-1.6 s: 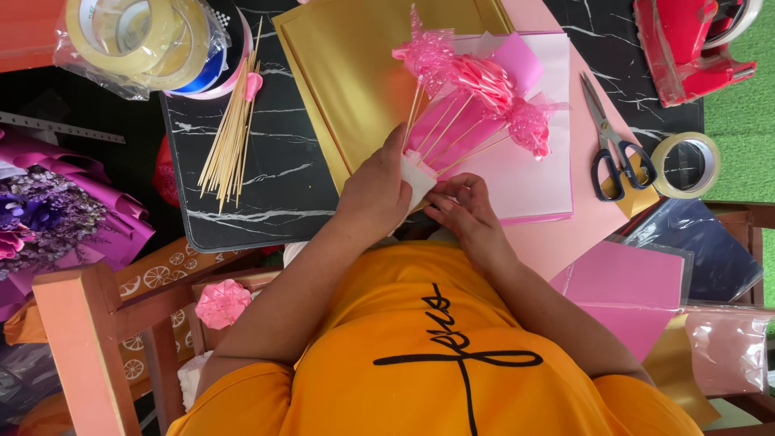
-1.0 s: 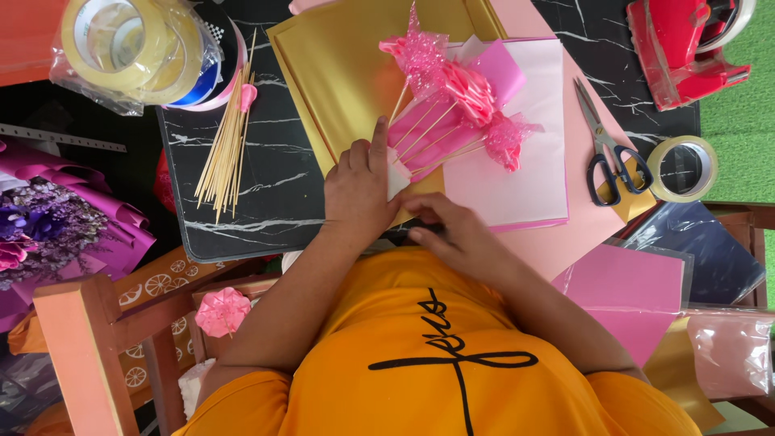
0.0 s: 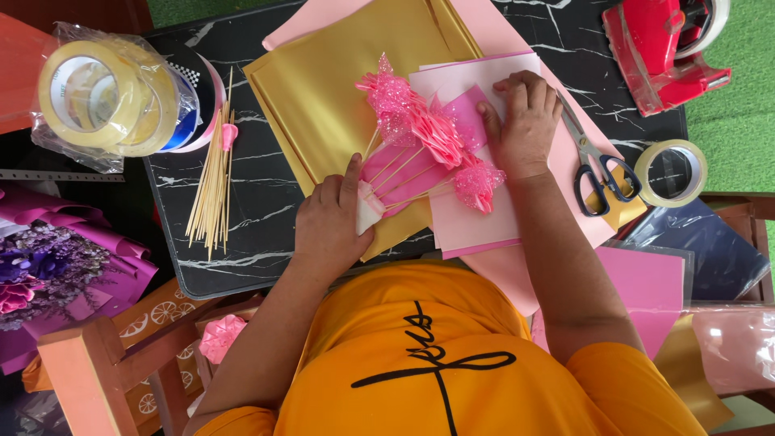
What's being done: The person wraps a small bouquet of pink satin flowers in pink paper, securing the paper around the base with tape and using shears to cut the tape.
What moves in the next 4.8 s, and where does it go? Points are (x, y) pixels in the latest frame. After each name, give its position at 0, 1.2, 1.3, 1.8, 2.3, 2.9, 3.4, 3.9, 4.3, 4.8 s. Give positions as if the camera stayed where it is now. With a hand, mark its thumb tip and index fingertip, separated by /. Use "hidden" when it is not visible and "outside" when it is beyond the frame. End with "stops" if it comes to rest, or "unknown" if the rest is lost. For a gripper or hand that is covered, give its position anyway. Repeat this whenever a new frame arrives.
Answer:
pink satin flower bouquet with foam base: (414, 145) (327, 117) (320, 113) (413, 123) (450, 122) (433, 173) (377, 143) (335, 150) (325, 147) (409, 72)
pink wrapping paper sheet: (448, 127) (394, 104) (388, 105) (486, 121) (516, 115) (526, 120) (416, 90) (367, 112) (351, 101) (503, 57)
thin roll of clear tape: (670, 173) (673, 170) (678, 170) (684, 159) outside (533, 184) (453, 175) (431, 164) (429, 159) (435, 184)
left hand: (373, 227)/(356, 158) (350, 222)/(332, 150) (344, 221)/(326, 151) (419, 228)/(411, 155) (446, 215)/(435, 157) (474, 228)/(503, 145) (397, 177)/(399, 78) (356, 181)/(384, 111) (343, 165)/(379, 115) (395, 169)/(370, 65)
right hand: (481, 99)/(500, 87) (669, 209)/(670, 195) (674, 209)/(674, 194) (692, 198)/(680, 178) outside (565, 189)/(557, 184) (483, 213)/(485, 191) (502, 223)/(506, 209) (561, 212)/(562, 207) (598, 208)/(559, 204)

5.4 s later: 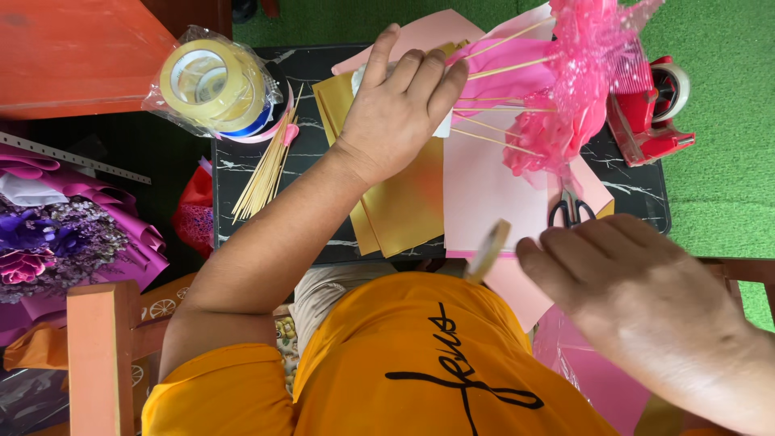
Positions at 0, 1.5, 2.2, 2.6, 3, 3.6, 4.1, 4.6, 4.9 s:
pink satin flower bouquet with foam base: (521, 99) (460, 160) (460, 182) (468, 217) (451, 181) (463, 174) (465, 190) (466, 181) (469, 186)
pink wrapping paper sheet: (509, 67) outside hidden hidden hidden (429, 99) (439, 103) (451, 108) (463, 115)
thin roll of clear tape: (488, 251) (383, 171) (380, 175) (379, 171) (356, 195) (378, 183) (356, 185) (370, 207) (379, 210)
left hand: (426, 85)/(459, 61) (397, 96)/(413, 76) (378, 116)/(404, 75) (365, 110)/(397, 89) (382, 114)/(401, 94) (389, 101)/(396, 92) (427, 134)/(453, 172) (414, 159)/(440, 178) (405, 167)/(426, 176)
right hand: (564, 274)/(530, 249) (442, 90)/(362, 60) (439, 93)/(361, 77) (431, 94)/(396, 95) (425, 68)/(388, 80) (431, 45)/(390, 32) (397, 69)/(365, 52) (443, 38)/(423, 21) (441, 54)/(430, 47)

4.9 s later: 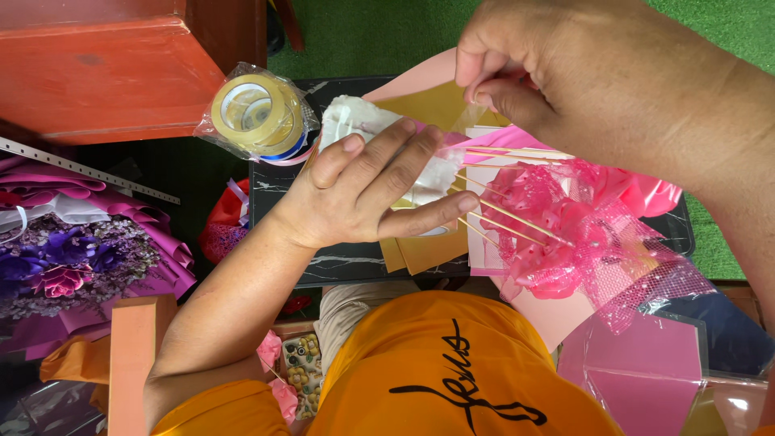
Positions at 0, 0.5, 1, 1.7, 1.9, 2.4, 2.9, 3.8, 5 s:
pink satin flower bouquet with foam base: (515, 206) (507, 202) (499, 217) (503, 233) (518, 236) (537, 203) (620, 132) (572, 103) (645, 133)
pink wrapping paper sheet: (509, 143) (483, 148) (452, 158) (459, 181) (463, 187) (542, 153) (609, 63) (555, 77) (620, 89)
thin roll of clear tape: (430, 228) hidden hidden hidden hidden (468, 241) (495, 178) (496, 226) (498, 234)
left hand: (451, 189)/(478, 197) (437, 196)/(470, 202) (450, 228)/(461, 210) (435, 232)/(455, 202) (418, 232)/(450, 202) (469, 193)/(495, 171) (501, 97)/(514, 80) (471, 83)/(487, 46) (524, 95)/(563, 65)
right hand: (487, 91)/(478, 85) (478, 99)/(467, 97) (452, 125)/(449, 124) (439, 159)/(432, 166) (450, 164)/(444, 161) (542, 117)/(536, 78) (478, 246)/(511, 194) (493, 267)/(512, 193) (504, 220)/(488, 194)

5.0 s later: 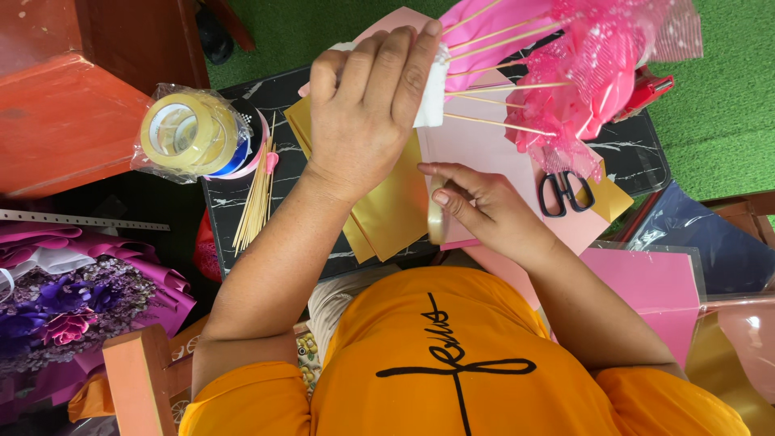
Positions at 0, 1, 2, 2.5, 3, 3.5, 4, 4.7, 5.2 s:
pink satin flower bouquet with foam base: (533, 79) (603, 79) (548, 67) (524, 71) (464, 87) (467, 109) (425, 113) (399, 149) (383, 149)
pink wrapping paper sheet: (496, 36) (561, 11) (496, 27) (493, 50) (506, 118) (475, 133) (522, 93) (466, 118) (459, 118)
thin roll of clear tape: (437, 208) (437, 162) (436, 211) (448, 201) (468, 232) (436, 228) (464, 193) hidden hidden
left hand: (401, 64)/(430, 23) (456, 38)/outside (411, 43)/(431, 1) (402, 125)/(392, 19) (398, 174)/(398, 138) (400, 180)/(377, 114) (406, 186)/(406, 177) (409, 222)/(426, 212) (404, 230)/(420, 210)
right hand: (438, 194)/(421, 169) (464, 187)/(474, 135) (454, 169)/(433, 179) (456, 162)/(442, 170) (451, 204)/(434, 197) (431, 217)/(414, 205) (452, 186)/(437, 193) (439, 206)/(449, 209) (424, 206)/(436, 204)

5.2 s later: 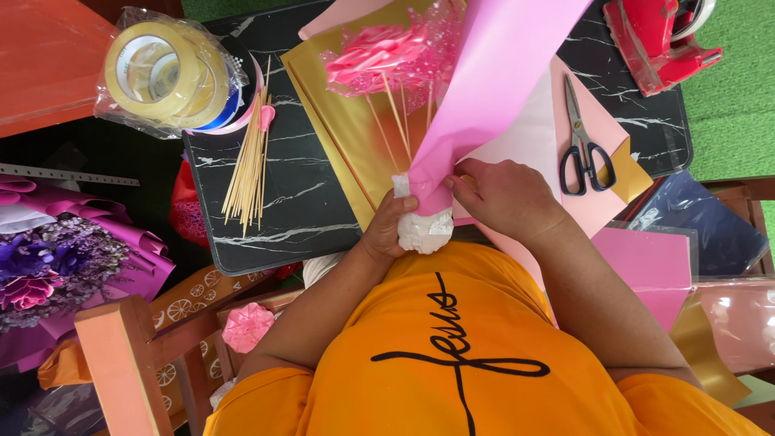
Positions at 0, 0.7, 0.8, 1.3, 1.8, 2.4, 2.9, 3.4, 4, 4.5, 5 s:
pink satin flower bouquet with foam base: (400, 109) (366, 107) (362, 103) (376, 103) (362, 100) (373, 94) (395, 95) (397, 101) (378, 75) (369, 83) (372, 88)
pink wrapping paper sheet: (490, 79) (462, 85) (439, 81) (459, 80) (445, 84) (480, 77) (497, 72) (460, 127) (448, 78) (441, 83) (435, 84)
thin roll of clear tape: hidden (457, 181) (460, 183) (474, 192) (494, 178) (480, 189) hidden hidden (478, 187) (472, 211) (518, 173)
left hand: (418, 202)/(434, 181) (396, 200)/(436, 171) (391, 201)/(436, 174) (398, 203)/(436, 181) (389, 211)/(438, 189) (400, 224)/(450, 200) (416, 225)/(469, 208) (416, 234)/(471, 225) (397, 215)/(453, 189) (391, 215)/(445, 189) (401, 202)/(434, 170)
right hand: (450, 178)/(457, 176) (442, 188)/(454, 180) (448, 185)/(462, 163) (462, 194)/(467, 188) (482, 188)/(493, 179) (474, 187)/(474, 188) (438, 225)/(403, 179) (443, 9)/outside (471, 199)/(463, 172) (477, 202)/(467, 195) (509, 177)/(508, 171)

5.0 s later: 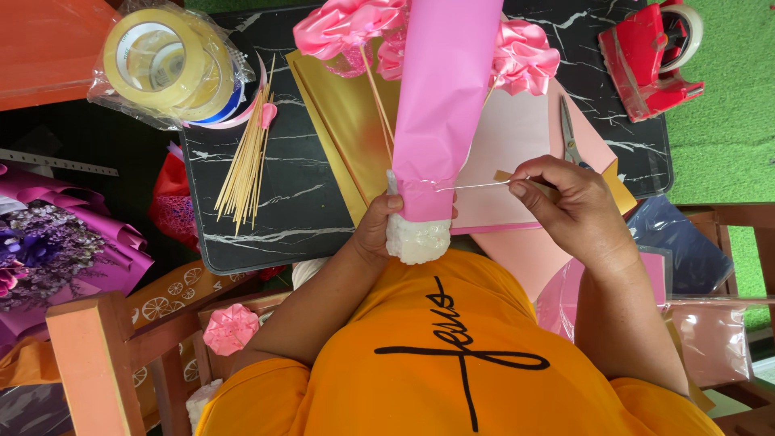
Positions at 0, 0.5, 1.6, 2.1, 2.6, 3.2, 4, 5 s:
pink satin flower bouquet with foam base: (381, 91) (382, 91) (386, 106) (372, 112) (359, 100) (361, 99) (404, 118) (455, 135)
pink wrapping paper sheet: (444, 91) (448, 94) (453, 105) (441, 107) (421, 101) (423, 105) (484, 126) (408, 50)
thin roll of clear tape: (523, 183) (503, 182) (499, 213) (497, 216) (497, 208) (502, 199) hidden hidden
left hand: (404, 205)/(438, 176) (405, 215)/(445, 177) (410, 223)/(437, 189) (413, 227)/(442, 195) (438, 217)/(433, 191) (430, 222)/(428, 195) (429, 257)/(442, 213) (440, 220)/(405, 155)
right hand: (514, 186)/(512, 181) (491, 177)/(493, 179) (480, 213)/(491, 216) (465, 215)/(480, 220) (475, 203)/(481, 207) (479, 199)/(487, 202) (452, 231)/(443, 217) (433, 201)/(436, 199)

